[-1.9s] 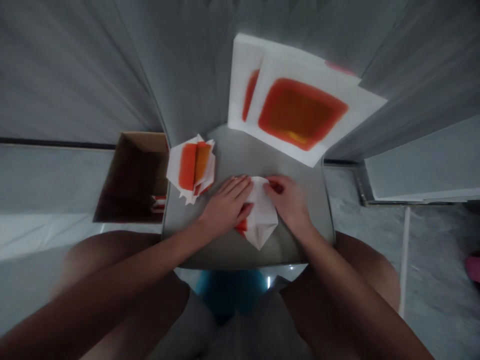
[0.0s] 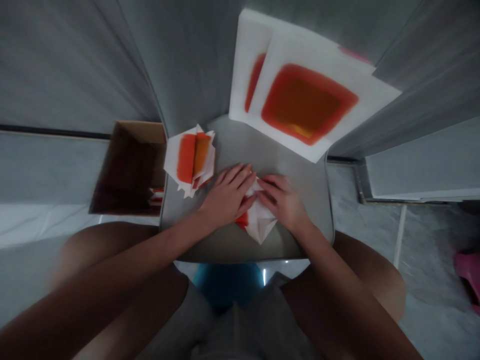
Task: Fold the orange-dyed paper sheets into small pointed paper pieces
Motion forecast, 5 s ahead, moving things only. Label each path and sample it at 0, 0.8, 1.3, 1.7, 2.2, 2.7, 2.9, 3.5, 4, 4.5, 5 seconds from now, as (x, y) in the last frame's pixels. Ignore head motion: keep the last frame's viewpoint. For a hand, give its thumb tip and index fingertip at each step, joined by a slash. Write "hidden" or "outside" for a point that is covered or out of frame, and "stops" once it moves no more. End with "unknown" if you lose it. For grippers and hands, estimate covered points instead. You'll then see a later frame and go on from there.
right hand: (260, 192)/(253, 182) (268, 177)/(264, 173) (269, 175)/(267, 172) (267, 174)/(264, 172) (258, 188)/(252, 183) (259, 189)/(250, 185) (259, 189)/(250, 186) (258, 189)/(253, 176) (265, 174)/(259, 172) (260, 183)/(251, 177) (257, 187)/(249, 180)

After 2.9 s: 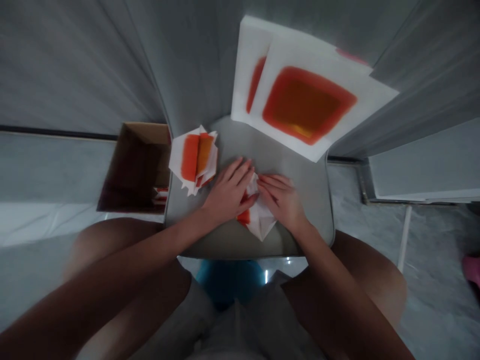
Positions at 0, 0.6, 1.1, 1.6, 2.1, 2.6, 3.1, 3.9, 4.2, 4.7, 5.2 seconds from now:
left hand: (255, 194)/(256, 169) (249, 191)/(256, 177) (248, 190)/(254, 171) (247, 190)/(254, 170) (248, 189)/(253, 170) (249, 188)/(255, 169) (250, 188)/(257, 172) (251, 189)/(257, 172) (251, 189)/(256, 172) (250, 188)/(255, 171) (249, 187)/(249, 158)
right hand: (260, 188)/(251, 184) (259, 187)/(254, 175) (266, 173)/(260, 171) (261, 181)/(252, 176) (258, 186)/(250, 179) (257, 187)/(250, 181) (257, 187)/(249, 180) (264, 177)/(255, 170) (260, 186)/(254, 175) (277, 197)/(269, 187) (279, 178)/(271, 175)

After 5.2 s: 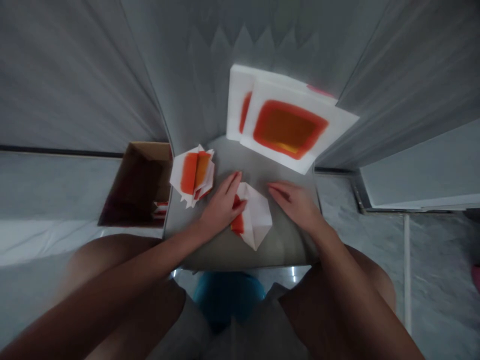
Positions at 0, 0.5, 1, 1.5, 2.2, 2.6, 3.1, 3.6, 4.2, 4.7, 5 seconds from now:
left hand: (243, 199)/(242, 173) (238, 200)/(240, 185) (238, 201)/(228, 195) (235, 194)/(227, 187) (233, 199)/(232, 193) (232, 196)/(232, 196) (233, 198)/(236, 192) (235, 202)/(243, 199) (241, 204)/(246, 203) (245, 192)/(240, 188) (247, 196)/(241, 194)
right hand: (270, 190)/(263, 188) (250, 189)/(252, 187) (249, 186)/(252, 195) (250, 188)/(252, 190) (247, 201)/(249, 202) (246, 200)/(248, 202) (247, 200)/(248, 202) (248, 200)/(247, 201) (251, 192)/(247, 186) (249, 193)/(249, 188) (254, 193)/(255, 190)

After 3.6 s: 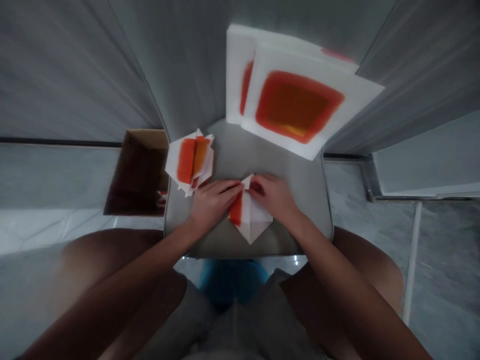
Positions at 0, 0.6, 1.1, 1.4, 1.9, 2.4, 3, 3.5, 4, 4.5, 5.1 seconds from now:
white and orange folded paper: (251, 208) (251, 208) (252, 209) (253, 209) (253, 209) (256, 216) stops
left hand: (236, 190)/(244, 187) (242, 192)/(247, 190) (246, 179)/(241, 175) (248, 183)/(243, 181) (254, 183)/(249, 182) (261, 188)/(255, 194) (256, 191)/(251, 198) (254, 193)/(249, 200) stops
right hand: (249, 188)/(249, 189) (252, 179)/(249, 173) (250, 180)/(251, 175) (256, 180)/(257, 177) (257, 180)/(260, 179) (256, 177)/(257, 181) (252, 179)/(255, 184) (249, 180)/(252, 184) (249, 178)/(250, 184) (249, 178)/(250, 183) (253, 170)/(252, 187)

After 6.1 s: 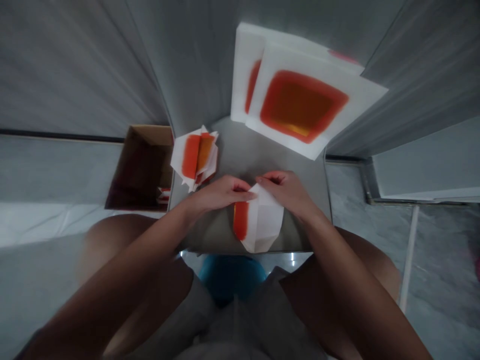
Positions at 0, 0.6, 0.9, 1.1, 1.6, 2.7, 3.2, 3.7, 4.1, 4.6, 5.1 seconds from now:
white and orange folded paper: (258, 217) (256, 218) (257, 217) (257, 220) (260, 211) (261, 216) (256, 217) (259, 204) stops
left hand: (259, 199)/(253, 202) (257, 200)/(252, 202) (258, 196)/(253, 199) (259, 198)/(256, 200) (257, 193)/(249, 202) (260, 192)/(249, 199) (256, 190)/(243, 200) (255, 176)/(247, 189) (256, 171)/(256, 173) (257, 172)/(256, 176) (256, 169)/(252, 177)

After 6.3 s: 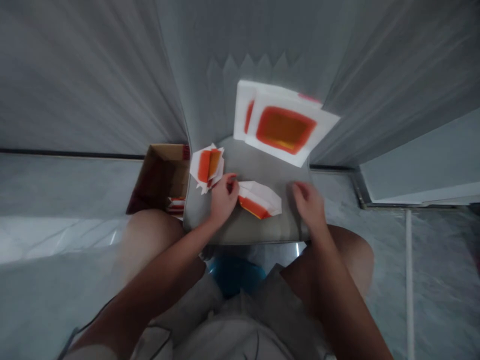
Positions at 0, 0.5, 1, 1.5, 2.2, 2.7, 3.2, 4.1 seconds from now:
white and orange folded paper: (258, 199) (236, 225) (237, 223) (237, 221) (241, 215) (242, 219) (242, 227) (244, 223)
left hand: (237, 181)/(237, 176) (211, 218)/(211, 211) (216, 226)/(222, 222) (216, 233)/(221, 225) (221, 220)/(223, 215) (223, 228)/(224, 223) (222, 234)/(225, 230) (226, 225)/(235, 217)
right hand: (293, 183)/(291, 182) (258, 219)/(257, 213) (259, 228)/(255, 222) (257, 232)/(252, 224) (260, 218)/(256, 210) (260, 226)/(256, 219) (262, 240)/(256, 234) (260, 225)/(255, 215)

